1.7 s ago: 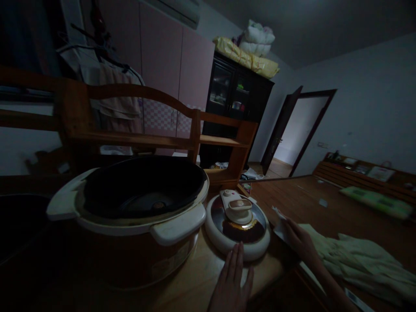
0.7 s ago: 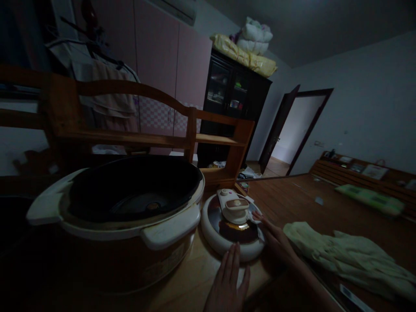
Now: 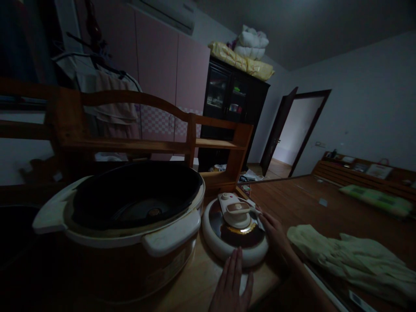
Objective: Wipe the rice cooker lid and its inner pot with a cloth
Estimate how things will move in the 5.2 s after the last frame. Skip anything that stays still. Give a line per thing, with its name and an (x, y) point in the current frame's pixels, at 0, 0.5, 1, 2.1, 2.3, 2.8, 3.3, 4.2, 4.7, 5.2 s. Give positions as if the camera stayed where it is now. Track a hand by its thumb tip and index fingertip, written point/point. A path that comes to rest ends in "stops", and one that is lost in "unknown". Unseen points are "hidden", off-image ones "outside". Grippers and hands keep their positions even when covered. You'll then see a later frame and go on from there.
white wiping cloth: (256, 212) (262, 224) (277, 242) (254, 218) (254, 218) (258, 224) (281, 225) (255, 215) (265, 229) (271, 239)
right hand: (262, 216)/(258, 208) (266, 231)/(262, 218) (280, 237)/(274, 233) (258, 223)/(253, 213) (258, 225)/(254, 214) (263, 230)/(257, 218) (286, 224)/(280, 224) (261, 220)/(256, 211) (269, 230)/(263, 219) (274, 234)/(267, 224)

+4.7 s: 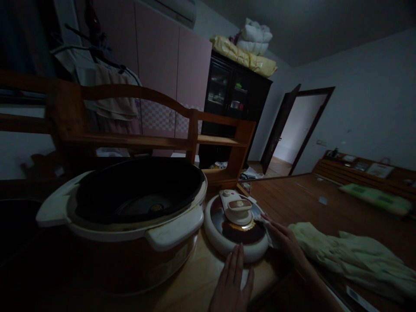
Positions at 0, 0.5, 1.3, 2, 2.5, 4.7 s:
white wiping cloth: (266, 225) (272, 236) (280, 249) (283, 237) (255, 205) hidden
left hand: (248, 281)/(253, 267) (248, 280)/(254, 266) (248, 281)/(254, 268) (247, 278)/(254, 264) (244, 273)/(244, 255) (246, 281)/(254, 266)
right hand: (270, 226)/(264, 216) (275, 231)/(268, 221) (281, 241)/(273, 235) (287, 233)/(281, 230) (261, 205)/(255, 205) unknown

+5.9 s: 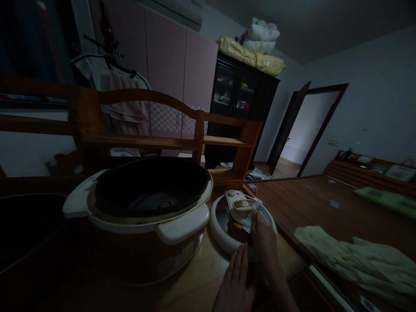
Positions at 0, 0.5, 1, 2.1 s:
white wiping cloth: (251, 218) (235, 223) (220, 211) (208, 235)
right hand: (256, 218)/(251, 214) (245, 235)/(236, 218) (221, 223)/(212, 214) (213, 237)/(208, 239)

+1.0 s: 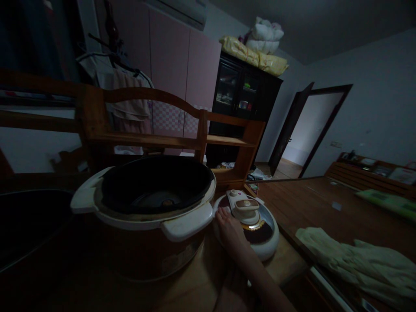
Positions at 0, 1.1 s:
white wiping cloth: (222, 211) (210, 234)
right hand: (223, 223)/(215, 214) (216, 236)/(211, 238)

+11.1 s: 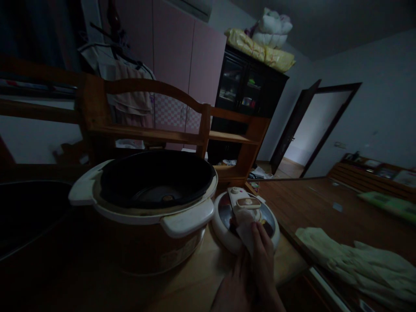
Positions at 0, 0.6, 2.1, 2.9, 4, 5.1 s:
white wiping cloth: (245, 227) (283, 232) (281, 238) (282, 238) (281, 238) (330, 256)
left hand: (265, 305)/(269, 283) (252, 277)/(253, 250) (225, 244)/(226, 222) (221, 242)/(223, 221) (223, 242)/(225, 229) unknown
right hand: (255, 227)/(252, 220) (287, 236)/(280, 231) (287, 237)/(281, 226) (287, 237)/(280, 226) (286, 238)/(282, 228) (332, 256)/(329, 249)

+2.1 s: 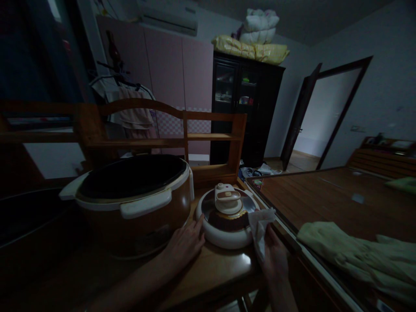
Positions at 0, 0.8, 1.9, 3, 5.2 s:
white wiping cloth: (260, 227) (260, 227) (260, 227) (304, 241) (257, 200)
round rice cooker lid: (228, 216) (228, 216) (228, 216) hidden (240, 230)
right hand: (266, 226)/(261, 216) (266, 225)/(260, 215) (266, 227)/(262, 217) (308, 241)/(303, 234) (261, 213)/(258, 205)

